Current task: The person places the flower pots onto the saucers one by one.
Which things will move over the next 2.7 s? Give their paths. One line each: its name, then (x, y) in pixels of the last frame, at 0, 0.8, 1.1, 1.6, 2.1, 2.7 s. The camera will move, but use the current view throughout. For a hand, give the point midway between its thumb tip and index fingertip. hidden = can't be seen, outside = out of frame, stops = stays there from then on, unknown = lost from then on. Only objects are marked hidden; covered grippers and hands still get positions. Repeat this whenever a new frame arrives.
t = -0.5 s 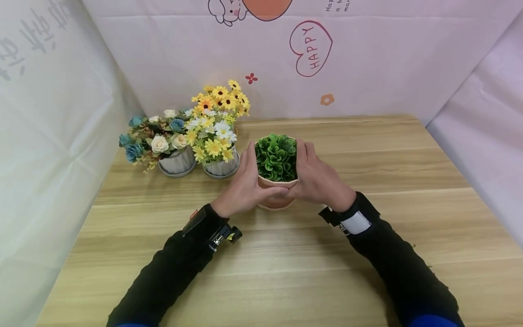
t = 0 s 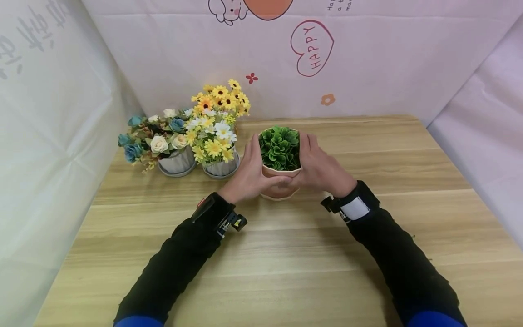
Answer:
peach pot with green plant and saucer: (279, 162) (281, 149) (280, 145) (279, 140) (278, 136) (277, 133)
left hand: (277, 153) (278, 140) (278, 135) (277, 130) (275, 126) (274, 123)
right hand: (295, 157) (296, 143) (296, 139) (294, 135) (292, 131) (289, 128)

